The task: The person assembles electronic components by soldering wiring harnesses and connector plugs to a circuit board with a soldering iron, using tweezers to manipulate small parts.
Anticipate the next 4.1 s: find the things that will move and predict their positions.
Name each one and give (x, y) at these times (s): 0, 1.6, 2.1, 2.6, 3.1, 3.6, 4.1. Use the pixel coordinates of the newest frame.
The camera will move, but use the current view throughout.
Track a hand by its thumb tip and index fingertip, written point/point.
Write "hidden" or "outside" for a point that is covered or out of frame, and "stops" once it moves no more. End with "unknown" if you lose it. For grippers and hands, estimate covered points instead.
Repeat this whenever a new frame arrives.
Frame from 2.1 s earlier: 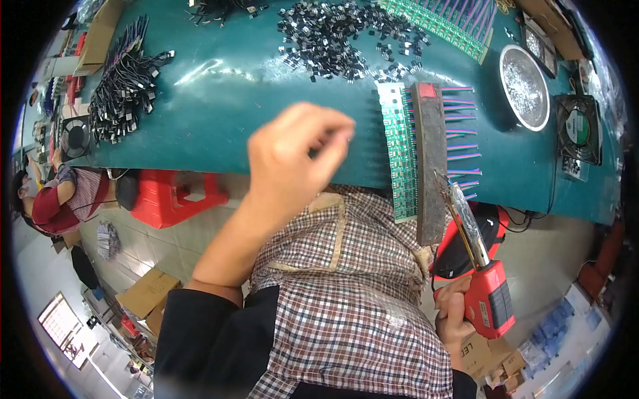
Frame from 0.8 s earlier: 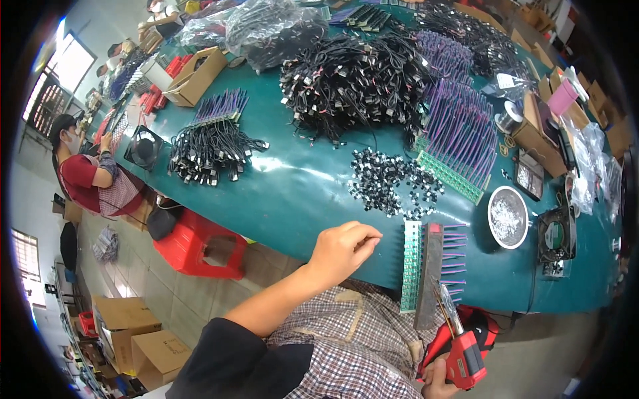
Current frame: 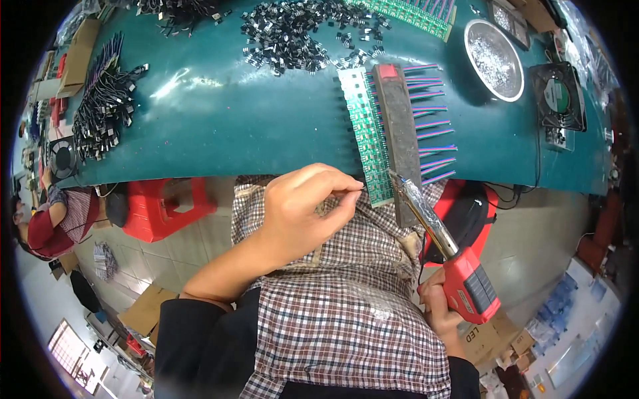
red soldering gun: (462, 269) (457, 276) (457, 279) (463, 280) (465, 271) (466, 272) (462, 283)
small black connector plug: hidden hidden hidden hidden hidden (283, 90) (370, 206)
right hand: (425, 285)/(424, 283) (424, 295)/(428, 290) (427, 296)/(429, 293) (426, 296)/(429, 296) (433, 289)/(436, 288) (431, 288)/(434, 289) (427, 301)/(431, 296)

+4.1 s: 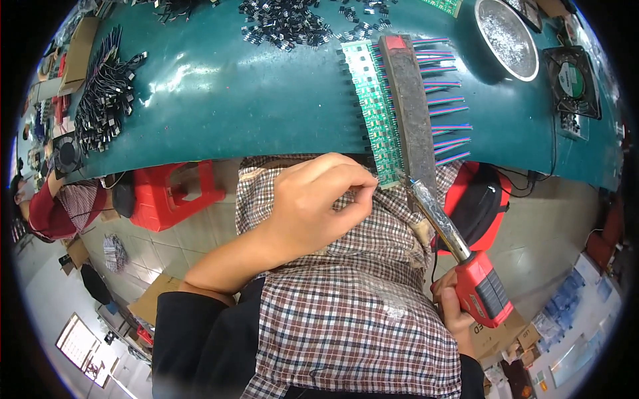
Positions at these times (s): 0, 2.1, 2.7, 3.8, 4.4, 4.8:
red soldering gun: (474, 271) (463, 272) (540, 252) (463, 272) (464, 272) (487, 264)
right hand: (438, 289)/(442, 284) (427, 294)/(433, 282) (502, 259)/(506, 242) (427, 293)/(433, 282) (430, 289)/(434, 282) (451, 277)/(453, 271)

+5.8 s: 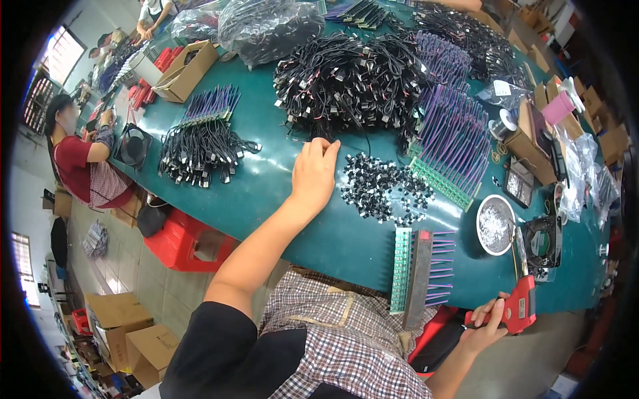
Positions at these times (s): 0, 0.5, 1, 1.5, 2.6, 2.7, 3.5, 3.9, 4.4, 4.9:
red soldering gun: (521, 294) (519, 282) (519, 285) (521, 279) (536, 274) (536, 280) (534, 294) (533, 293) stops
bundle of black USB cables: hidden hidden (310, 81) (306, 85) (324, 165) (320, 168) (324, 163) (326, 147) (305, 154) (306, 169)
left hand: (330, 160)/(336, 144) (357, 193)/(372, 180) (327, 84)/(297, 66) (308, 92)/(290, 73) (314, 190)/(300, 137) (290, 164)/(282, 135) (338, 179)/(360, 143) (345, 138)/(359, 77) (299, 127)/(260, 122) (311, 173)/(263, 149)
right hand: (501, 300)/(502, 292) (500, 289)/(500, 282) (502, 288)/(501, 281) (506, 284)/(504, 277) (518, 283)/(515, 272) (519, 288)/(516, 277) (515, 301)/(514, 289) (513, 299)/(512, 288) (509, 300)/(509, 288) (507, 300)/(507, 289)

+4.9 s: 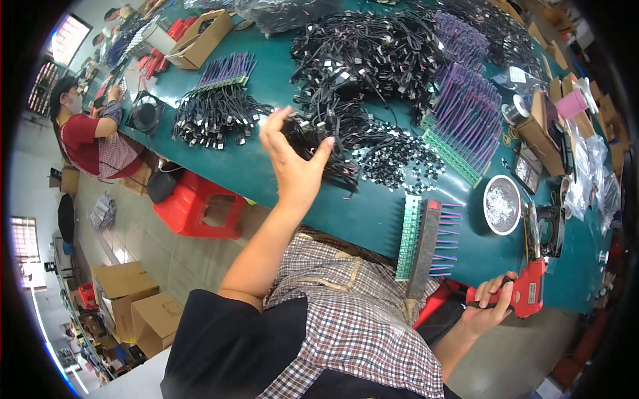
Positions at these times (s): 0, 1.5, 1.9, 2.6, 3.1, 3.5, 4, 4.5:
red soldering gun: (530, 277) (518, 283) (520, 293) (490, 266) (477, 259) (459, 261) (484, 253) (435, 237)
bundle of black USB cables: (321, 135) (328, 146) stops
black USB cable: hidden (355, 195) (335, 175) (396, 252) (398, 263) (393, 275) (385, 252) (394, 244)
left hand: (327, 139)/(280, 113) (345, 200)/(354, 194) (334, 167)/(343, 162) (396, 254)/(410, 249) (391, 259)/(402, 258) (404, 285)/(407, 275) (397, 254)/(395, 249) (399, 247)/(400, 241)
right hand: (509, 284)/(509, 272) (496, 293)/(496, 278) (497, 300)/(498, 284) (442, 279)/(468, 257) (432, 278)/(451, 259) (416, 283)/(439, 258) (436, 264)/(455, 247) (411, 253)/(449, 236)

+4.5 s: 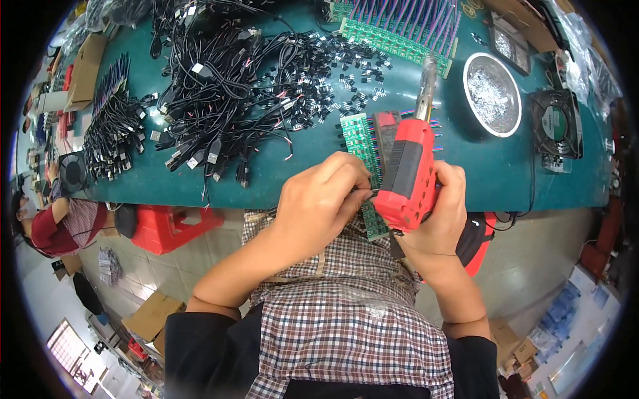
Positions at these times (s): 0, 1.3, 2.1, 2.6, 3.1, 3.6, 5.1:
red soldering gun: (409, 165) (438, 160) (476, 172) (466, 158) (462, 158) (461, 171) (476, 215)
dark metal bar with red tape: (396, 183) (409, 177) (405, 172) stops
black USB cable: (351, 193) (339, 190) (331, 191) (334, 188) (336, 185) (337, 184) (326, 134)
left hand: (361, 192)/(358, 186) (363, 191)/(358, 185) (357, 180)/(350, 176) (362, 180)/(355, 175) (363, 180)/(356, 176) (363, 177)/(355, 175) (343, 133)/(336, 131)
right hand: (383, 195)/(430, 160) (400, 183)/(445, 154) (407, 212)/(424, 170) (396, 199)/(434, 155) (393, 200)/(424, 163) (392, 206)/(424, 169) (434, 246)/(441, 228)

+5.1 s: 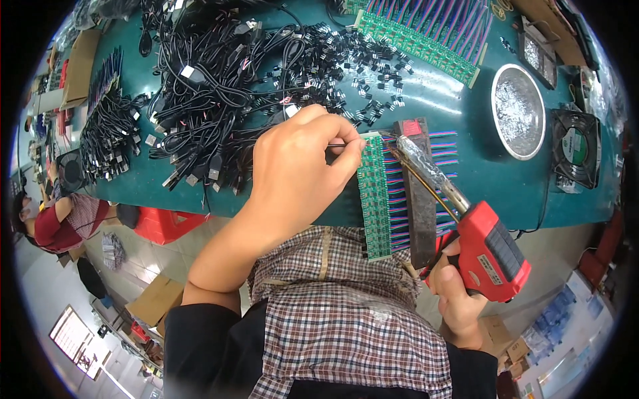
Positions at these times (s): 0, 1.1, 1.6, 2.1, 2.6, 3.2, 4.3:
red soldering gun: (484, 239) (480, 247) (476, 251) (486, 252) (488, 248) (492, 252) (473, 261)
black USB cable: (335, 147) (334, 149) (335, 150) (338, 149) (307, 159) (284, 165) hidden
black USB cable: hidden hidden hidden hidden hidden (199, 75) (338, 157)
left hand: (355, 142)/(347, 140) (353, 145)/(346, 146) (355, 147)/(348, 145) (356, 149)/(350, 146) (352, 159)/(350, 151) (194, 91)/(189, 84) (354, 153)/(347, 154)
right hand: (439, 268)/(448, 247) (437, 271)/(442, 258) (431, 276)/(438, 273) (439, 274)/(444, 274) (446, 271)/(447, 271) (452, 273)/(452, 270) (430, 284)/(434, 276)

